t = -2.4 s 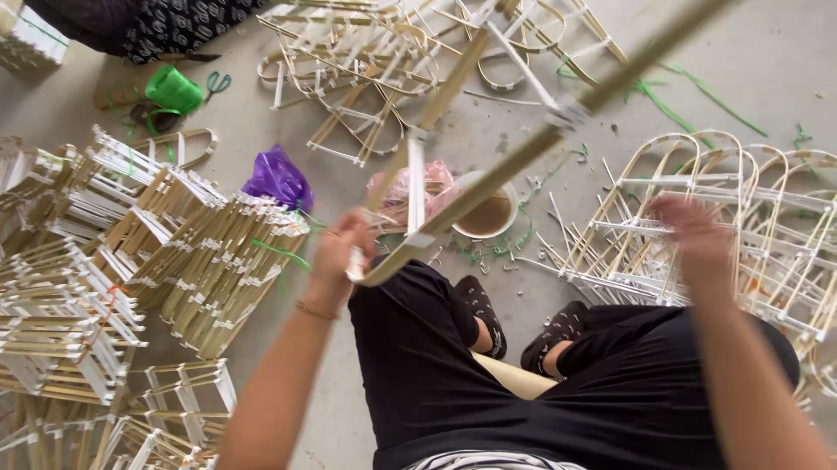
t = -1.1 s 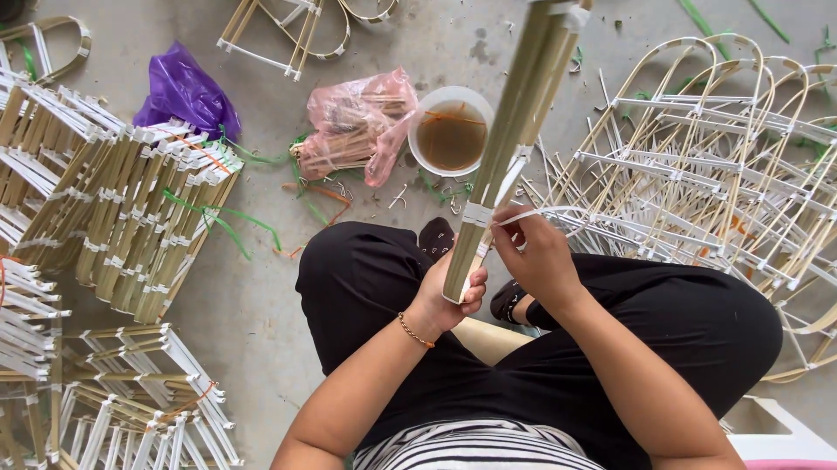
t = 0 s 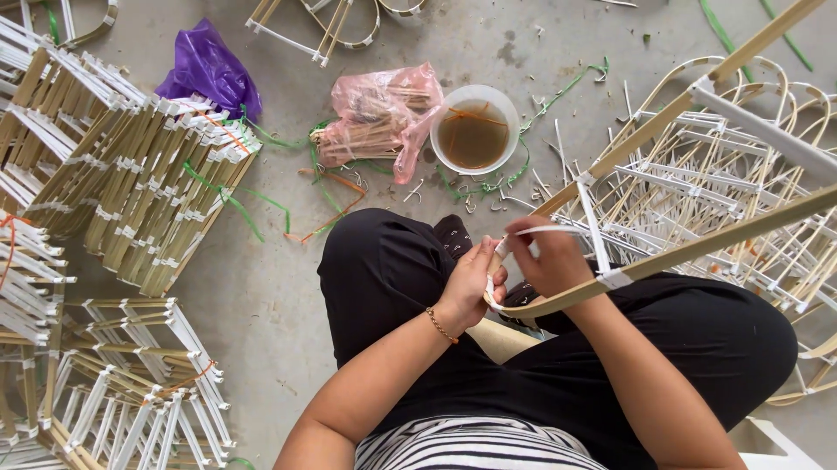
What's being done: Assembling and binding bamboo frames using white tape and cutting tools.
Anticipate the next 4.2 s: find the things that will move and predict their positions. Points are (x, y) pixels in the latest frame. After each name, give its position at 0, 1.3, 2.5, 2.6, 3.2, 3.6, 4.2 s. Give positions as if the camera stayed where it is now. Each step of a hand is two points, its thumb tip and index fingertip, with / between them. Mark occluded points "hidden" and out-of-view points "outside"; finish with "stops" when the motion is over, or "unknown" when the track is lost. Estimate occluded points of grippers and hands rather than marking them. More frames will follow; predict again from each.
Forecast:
U-shaped bamboo frame with white rungs: (667, 189) (645, 171) (635, 149) (617, 134) (572, 85) (405, 81) (457, 123)
white binding tape strip: (547, 230) (550, 252) (534, 240) (533, 237) (573, 339) (423, 333) (535, 330)
left hand: (485, 238)/(506, 246) (488, 239)/(512, 242) (476, 228)/(504, 231) (481, 229)/(507, 241) (481, 213)/(492, 209) (504, 217)/(518, 221) (515, 226)/(533, 225)
right hand: (512, 242)/(511, 231) (505, 238)/(508, 224) (497, 267)/(502, 259) (500, 266)/(506, 256) (610, 351)/(596, 354) (481, 325)/(479, 301) (571, 364)/(565, 379)

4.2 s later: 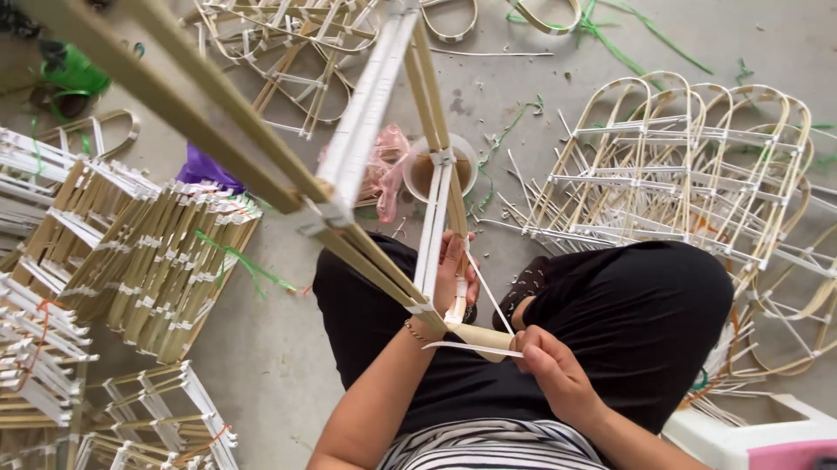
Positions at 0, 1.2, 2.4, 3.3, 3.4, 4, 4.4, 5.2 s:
U-shaped bamboo frame with white rungs: (386, 170) (571, 94) (566, 109) (515, 202) (502, 205) (520, 224) (528, 255) (507, 297)
white binding tape strip: (504, 333) (628, 370) (602, 356) (564, 425) (564, 425) (564, 425) (564, 425) hidden
green-handled scissors: hidden (666, 397) (631, 352) hidden hidden hidden hidden hidden
left hand: (456, 241)/(472, 238) (607, 268)/(620, 251) (602, 249)/(610, 248) (450, 254)/(439, 231) (443, 228)/(419, 200) (446, 226)/(430, 189) (445, 259)/(434, 215) (396, 184)/(415, 173)
right hand: (532, 348)/(534, 365) (639, 382)/(665, 367) (607, 327)/(621, 317) (598, 230)/(585, 211) (580, 245)/(565, 225) (602, 245)/(582, 225) (655, 212)/(622, 196) (607, 327)/(595, 296)

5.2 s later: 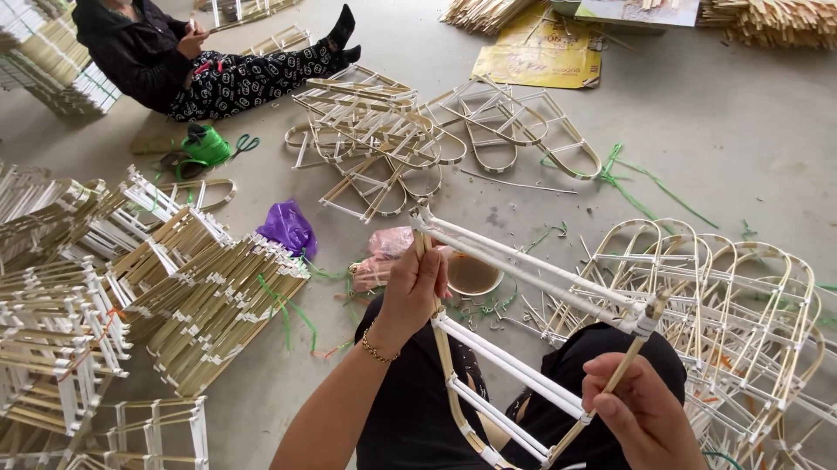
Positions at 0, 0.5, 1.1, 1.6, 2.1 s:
U-shaped bamboo frame with white rungs: (517, 359) (475, 301) (368, 405) (372, 392) (468, 404)
left hand: (436, 252)/(449, 248) (498, 262)/(507, 239) (509, 445)/(498, 433) (504, 466)/(497, 442) (448, 386)/(469, 340)
right hand: (603, 397)/(592, 370) (638, 356)/(628, 321) (530, 432)/(534, 458) (521, 446)/(515, 468) (662, 386)/(654, 389)

